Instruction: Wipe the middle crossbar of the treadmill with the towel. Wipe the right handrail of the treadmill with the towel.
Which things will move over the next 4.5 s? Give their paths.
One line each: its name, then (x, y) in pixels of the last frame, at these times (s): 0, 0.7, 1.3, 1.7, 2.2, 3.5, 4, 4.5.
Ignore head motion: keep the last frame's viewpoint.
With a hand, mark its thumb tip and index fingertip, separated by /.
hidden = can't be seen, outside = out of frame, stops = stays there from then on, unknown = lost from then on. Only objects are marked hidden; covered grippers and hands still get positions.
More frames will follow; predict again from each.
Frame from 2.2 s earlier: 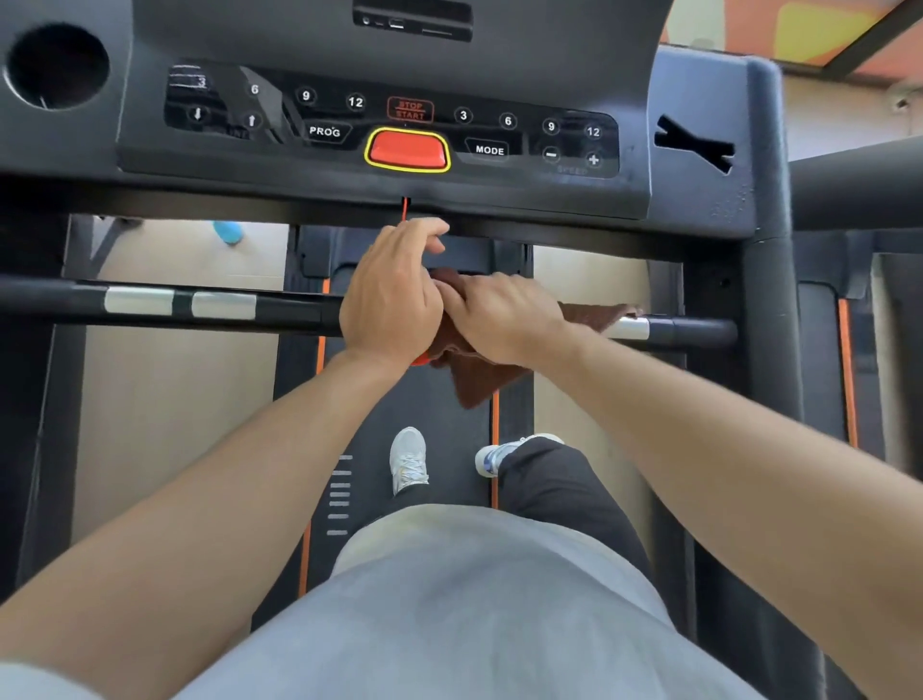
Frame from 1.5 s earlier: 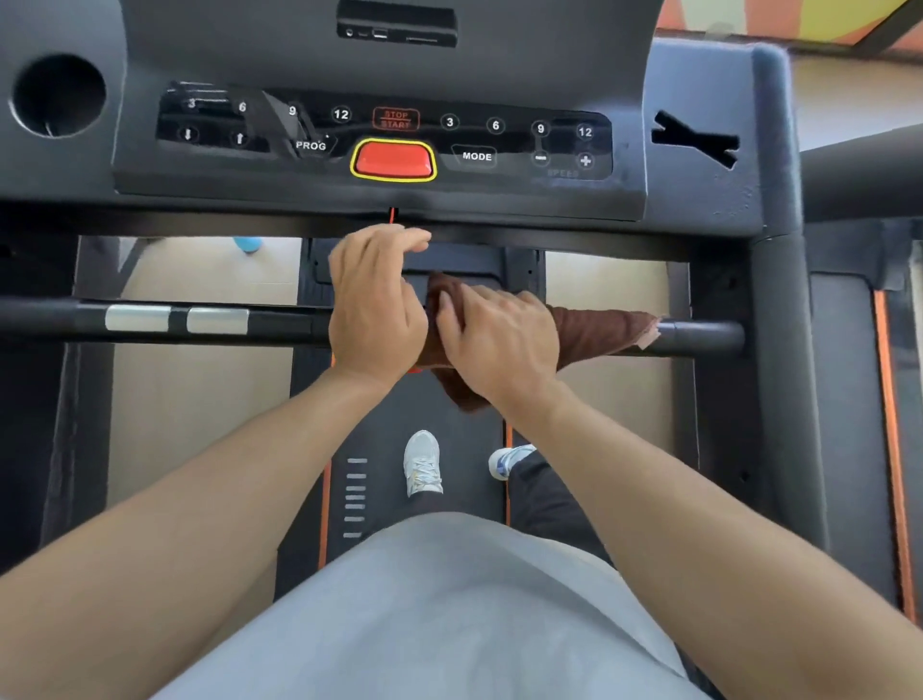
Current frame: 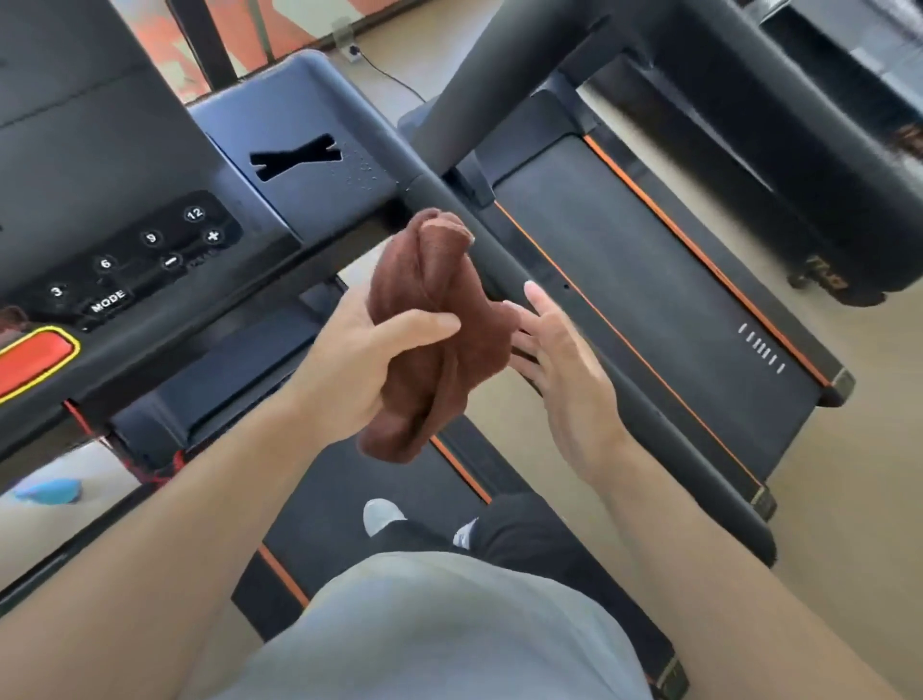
brown towel: (430, 339) (729, 493) (666, 486) (606, 419) (514, 319) (656, 458) (697, 513) (656, 479)
left hand: (449, 323)/(454, 288) (675, 404)/(646, 401) (646, 511)/(631, 497) (583, 418)/(572, 412) (534, 337)/(515, 335) (645, 457)/(586, 436) (706, 516)/(634, 489) (636, 467)/(630, 448)
right hand: (538, 312)/(514, 289) (788, 491)/(837, 502) (684, 476)/(677, 407) (604, 394)/(603, 333) (494, 307)/(489, 251) (667, 419)/(649, 436) (731, 501)/(707, 457) (651, 461)/(641, 401)

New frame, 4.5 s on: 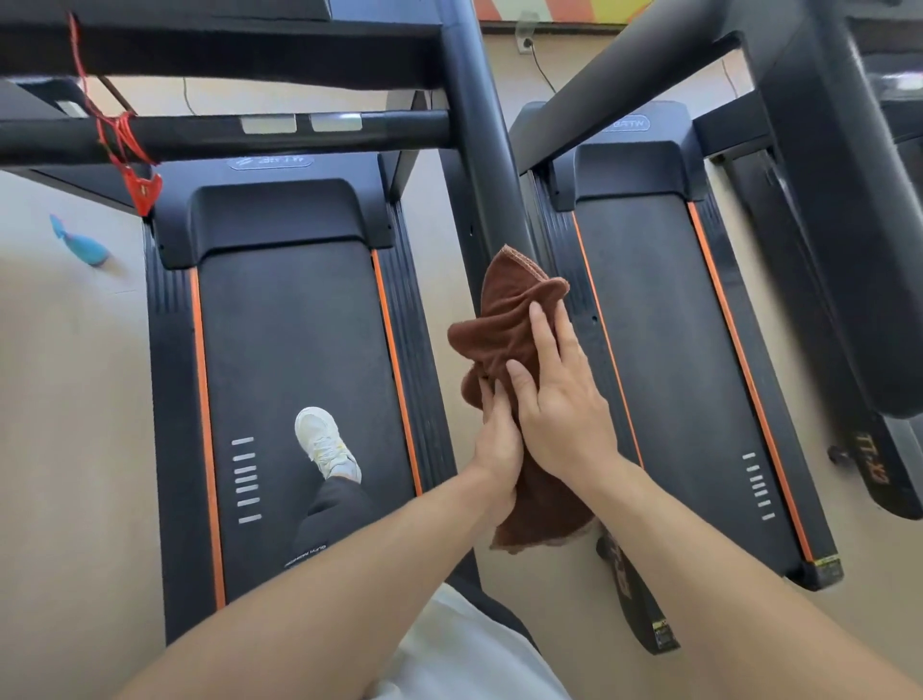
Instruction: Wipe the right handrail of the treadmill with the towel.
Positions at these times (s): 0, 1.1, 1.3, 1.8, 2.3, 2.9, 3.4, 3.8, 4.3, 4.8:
brown towel: (519, 393) (428, 51) (436, 44) outside outside outside outside (407, 20) outside (445, 56)
left hand: (505, 368)/(522, 376) (427, 37)/outside (423, 17)/outside outside outside outside outside outside outside outside
right hand: (516, 356)/(540, 300) (433, 1)/outside outside outside outside outside outside (385, 38)/outside outside (421, 77)/(489, 96)

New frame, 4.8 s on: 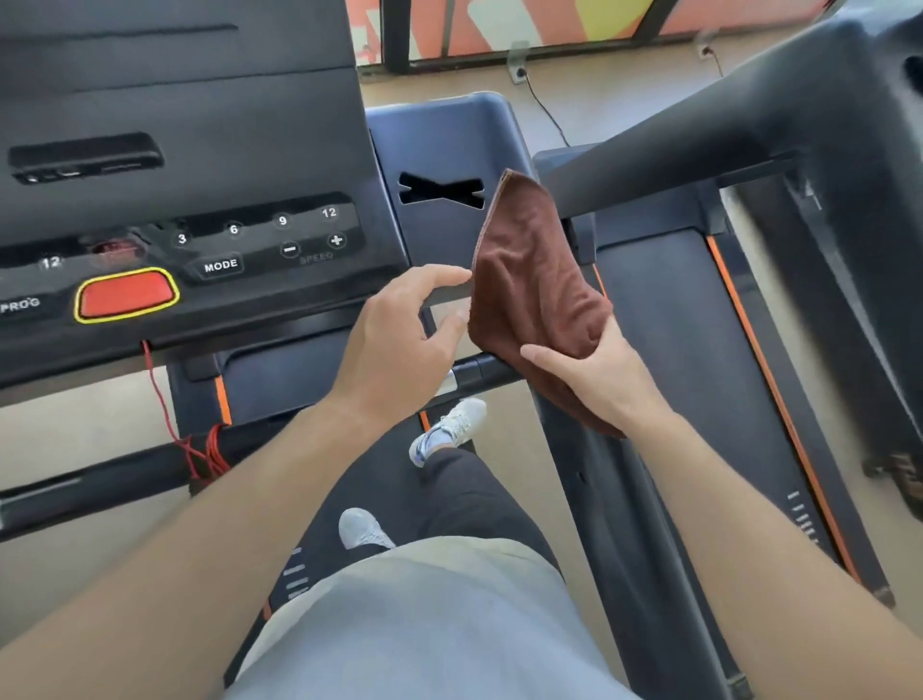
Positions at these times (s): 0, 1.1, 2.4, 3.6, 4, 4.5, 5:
brown towel: (537, 296) (606, 488) outside outside outside outside outside
left hand: (461, 310)/(472, 277) (608, 494)/(589, 438) outside outside outside outside outside
right hand: (525, 345)/(578, 316) (628, 496)/(651, 449) outside/(726, 678) outside outside outside outside

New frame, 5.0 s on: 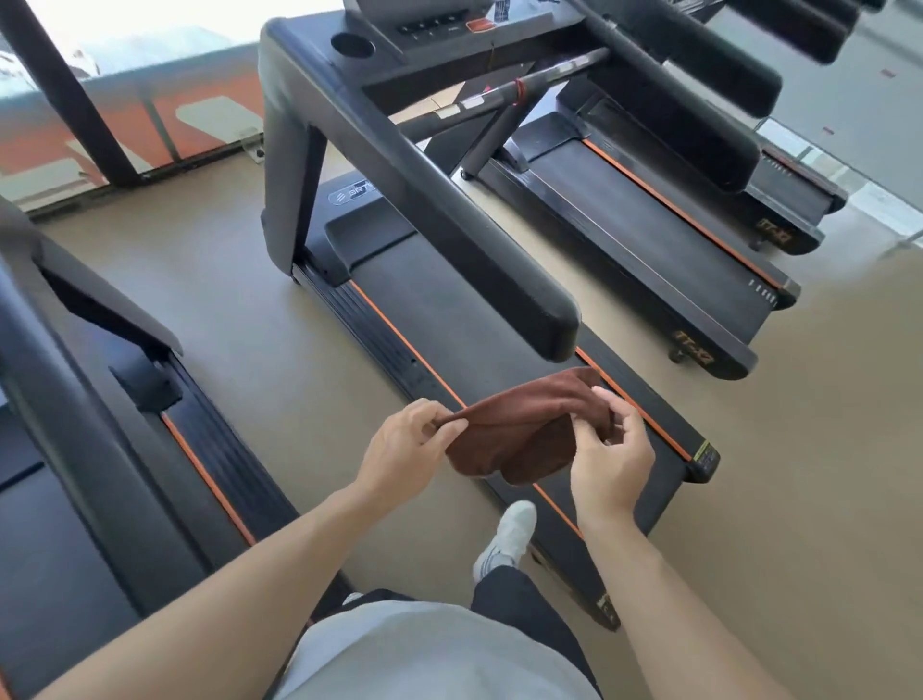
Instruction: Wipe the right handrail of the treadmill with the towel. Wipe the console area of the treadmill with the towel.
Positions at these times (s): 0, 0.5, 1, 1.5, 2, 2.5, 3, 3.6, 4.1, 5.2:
brown towel: (526, 426) (527, 297) (500, 266) (414, 187) (420, 192) (542, 299) (554, 314) (474, 241) (406, 181) (548, 301)
left hand: (462, 419)/(453, 435) (468, 267)/(442, 265) (461, 248)/(445, 248) (377, 143)/(358, 153) (396, 159)/(373, 159) (524, 266)/(487, 271) (529, 302)/(506, 302) (453, 191)/(417, 197) (391, 125)/(353, 121) (529, 290)/(499, 288)
right hand: (578, 408)/(593, 389) (525, 259)/(523, 245) (479, 225)/(471, 215) (396, 133)/(396, 171) (416, 146)/(409, 170) (536, 257)/(516, 265) (548, 279)/(529, 280) (465, 196)/(448, 228) (405, 142)/(397, 184) (551, 278)/(530, 278)

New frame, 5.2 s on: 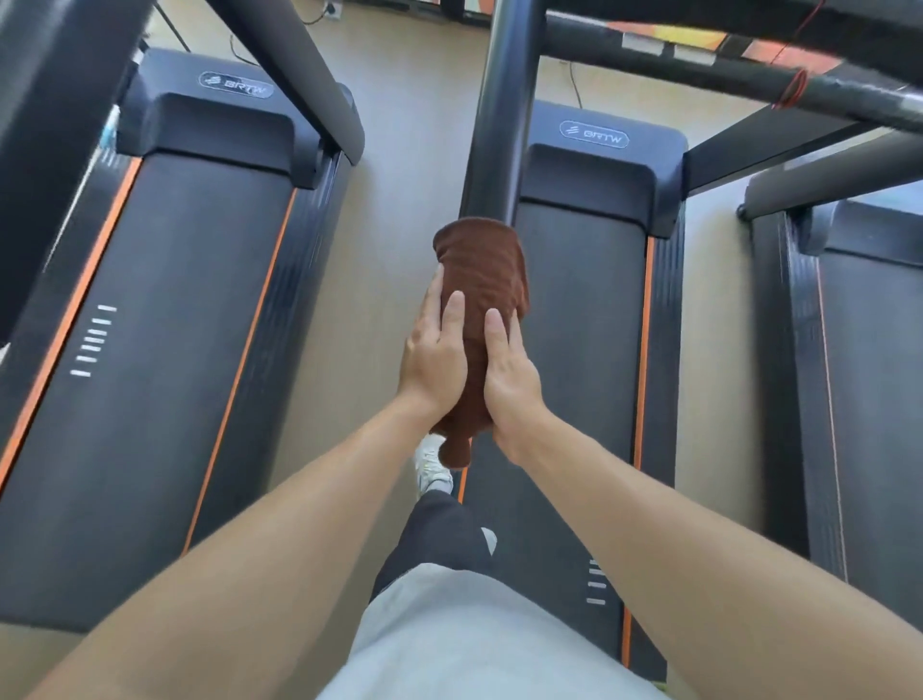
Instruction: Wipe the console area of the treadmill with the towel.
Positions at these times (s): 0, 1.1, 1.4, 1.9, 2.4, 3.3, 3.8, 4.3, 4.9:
brown towel: (476, 332) (477, 263) (489, 221) (527, 136) (555, 14) outside outside outside outside
left hand: (451, 294)/(442, 267) (450, 194)/(464, 221) (455, 149)/(456, 165) (495, 61)/(469, 69) outside outside outside outside outside
right hand: (487, 304)/(498, 294) (471, 179)/(528, 161) (495, 142)/(532, 134) (535, 77)/(528, 73) outside outside outside outside outside

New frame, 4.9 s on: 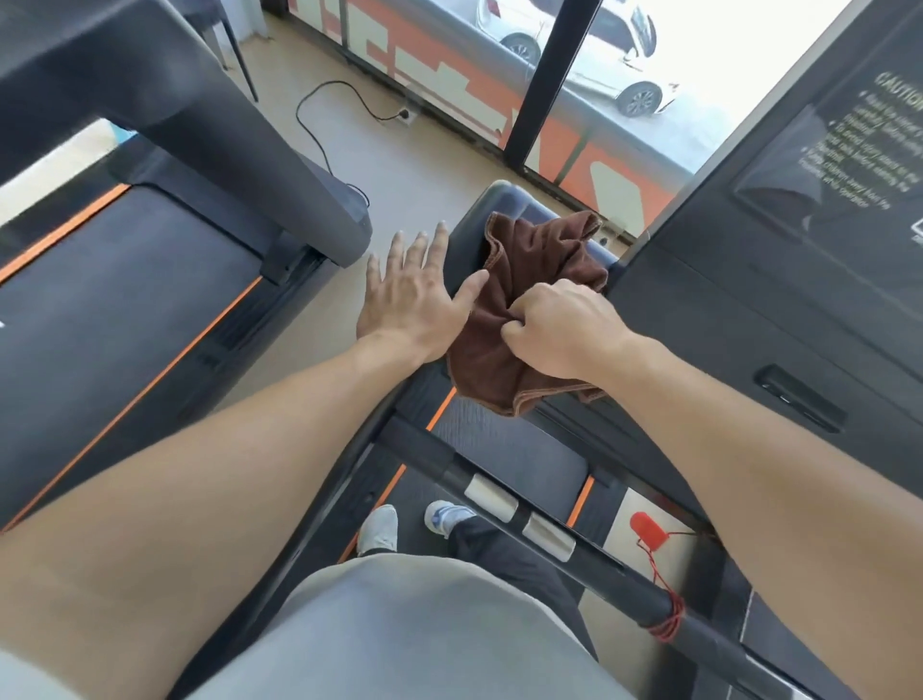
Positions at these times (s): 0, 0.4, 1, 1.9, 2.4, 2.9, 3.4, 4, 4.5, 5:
brown towel: (531, 310) (525, 305) (528, 308) (529, 303) (532, 308) (506, 331) (431, 420) (373, 419) (393, 353) (435, 313)
left hand: (478, 271)/(436, 220) (471, 266)/(436, 218) (482, 274)/(435, 215) (488, 277)/(437, 219) (488, 277)/(449, 222) (466, 270)/(472, 260) (376, 416)/(389, 420) (294, 421)/(187, 377) (422, 373)/(340, 318) (431, 348)/(392, 256)
right hand: (515, 317)/(523, 341) (513, 324)/(513, 299) (522, 324)/(520, 339) (511, 324)/(513, 292) (496, 356)/(493, 301) (517, 301)/(521, 250) (495, 447)/(451, 410) (416, 374)/(454, 286) (410, 324)/(397, 283) (492, 291)/(474, 254)

